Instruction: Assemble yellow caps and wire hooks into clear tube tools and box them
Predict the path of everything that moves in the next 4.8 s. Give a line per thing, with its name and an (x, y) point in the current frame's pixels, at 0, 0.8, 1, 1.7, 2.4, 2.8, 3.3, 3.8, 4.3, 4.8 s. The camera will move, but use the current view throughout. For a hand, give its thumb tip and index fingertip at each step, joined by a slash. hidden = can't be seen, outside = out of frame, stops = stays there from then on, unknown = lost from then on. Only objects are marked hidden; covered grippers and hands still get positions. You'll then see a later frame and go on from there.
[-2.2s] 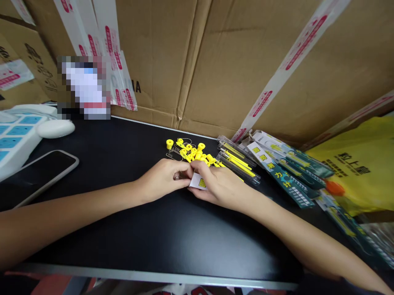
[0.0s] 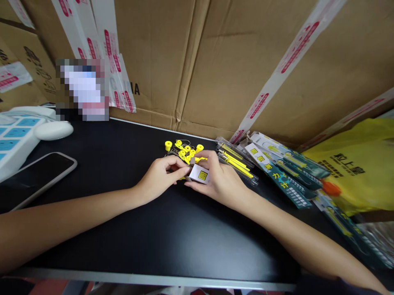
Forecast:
long white and teal product box: (202, 175) (200, 176) (199, 175) (202, 174) (198, 172) (201, 172) (200, 164) (201, 163) (204, 165) (196, 127)
left hand: (191, 169)/(188, 174) (185, 172)/(189, 163) (186, 171)/(186, 172) (190, 172)/(178, 175) (189, 165)/(175, 171) (173, 151)/(160, 159) (164, 143)/(159, 152) (167, 144)/(158, 153) (174, 167)/(166, 159) (165, 129)/(157, 123)
right hand: (187, 184)/(194, 159) (193, 183)/(187, 167) (192, 181)/(183, 169) (191, 182)/(190, 161) (189, 182)/(190, 161) (216, 190)/(218, 177) (225, 184)/(225, 174) (227, 183)/(228, 173) (231, 178)/(233, 170) (222, 145)/(225, 136)

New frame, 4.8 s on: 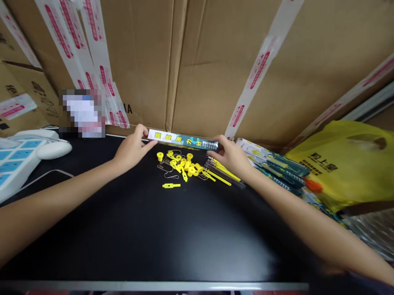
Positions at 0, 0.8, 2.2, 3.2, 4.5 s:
yellow plastic rod with spring: hidden hidden (220, 168) (181, 191) (169, 179)
left hand: (157, 143)/(149, 138) (156, 137)/(151, 134) (179, 192)/(178, 195) (174, 183)/(173, 186) (164, 180)/(167, 178)
right hand: (209, 154)/(211, 145) (203, 146)/(205, 142) (227, 176)/(228, 177) (190, 198)/(195, 202) (198, 200)/(201, 203)

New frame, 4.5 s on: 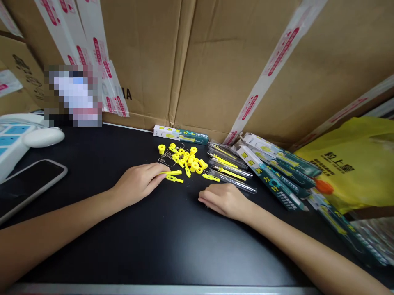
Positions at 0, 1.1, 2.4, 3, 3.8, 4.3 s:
yellow plastic rod with spring: (171, 173) (166, 165) (177, 183) (176, 183) (174, 181) (175, 185)
left hand: (165, 175)/(169, 172) (160, 167)/(164, 167) (168, 185)/(174, 181) (169, 184)/(174, 180) (168, 183)/(172, 181) (169, 187)/(175, 184)
right hand: (202, 197)/(204, 199) (204, 153)/(205, 154) (193, 189)/(190, 183) (189, 188)/(186, 183) (187, 186)/(183, 179) (182, 192)/(185, 188)

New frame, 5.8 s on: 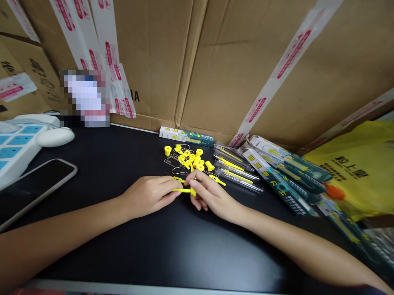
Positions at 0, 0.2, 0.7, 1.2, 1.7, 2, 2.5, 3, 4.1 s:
yellow plastic rod with spring: (180, 190) (181, 189) (178, 183) (176, 193) (176, 187) (176, 182) (175, 188) (166, 172) (168, 178)
round yellow cap: (193, 192) (194, 191) (192, 181) (188, 197) (176, 187) (165, 184) hidden hidden hidden
left hand: (178, 192)/(181, 193) (178, 191)/(180, 192) (176, 185)/(178, 184) (180, 196)/(184, 189) (179, 193)/(183, 183) (175, 185)/(178, 184) (180, 192)/(183, 187) (173, 173)/(173, 172) (172, 179)/(174, 177)
right hand: (190, 181)/(188, 188) (190, 178)/(188, 187) (190, 181)/(194, 187) (184, 189)/(191, 204) (187, 187)/(194, 199) (191, 178)/(195, 192) (186, 188)/(191, 194) (193, 179)/(189, 177) (185, 170)/(188, 171)

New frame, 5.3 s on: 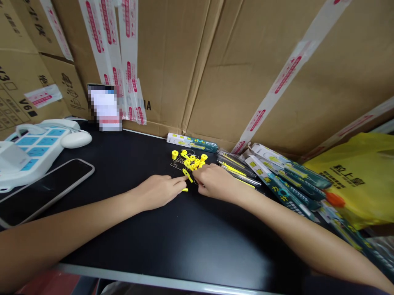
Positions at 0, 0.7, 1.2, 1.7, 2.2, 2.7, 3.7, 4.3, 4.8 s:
yellow plastic rod with spring: (183, 189) (187, 196) (181, 187) (188, 191) (186, 191) (188, 187) stops
small wire hook: hidden (193, 203) (194, 192) (194, 193) (190, 194) (196, 186) (195, 186) (195, 185) (194, 190)
left hand: (179, 190)/(179, 190) (191, 202)/(184, 198) (186, 189)/(182, 193) (188, 188)/(183, 200) (187, 190)/(187, 198) (195, 185)/(189, 193) (192, 186)/(190, 196) (194, 187)/(190, 196) (193, 187)/(186, 196)
right hand: (202, 182)/(200, 182) (190, 206)/(195, 208) (195, 193)/(199, 198) (194, 193)/(196, 199) (194, 187)/(198, 194) (196, 184)/(202, 192) (195, 183)/(202, 189) (195, 183)/(202, 188) (195, 194)/(201, 192)

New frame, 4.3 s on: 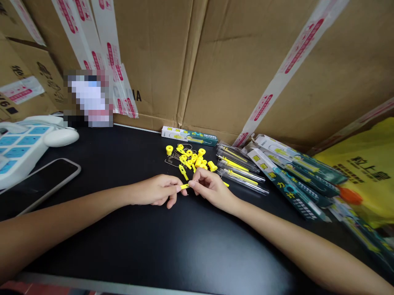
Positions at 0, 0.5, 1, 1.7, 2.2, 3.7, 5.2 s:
small wire hook: (188, 185) (188, 190) (189, 186) (189, 187) (188, 187) (187, 191) (189, 194)
right hand: (188, 183)/(197, 188) (188, 195)/(196, 191) (188, 188)/(196, 187) (188, 185)/(198, 186) (186, 185)/(197, 186) (186, 186)/(197, 191) (189, 182)/(201, 193)

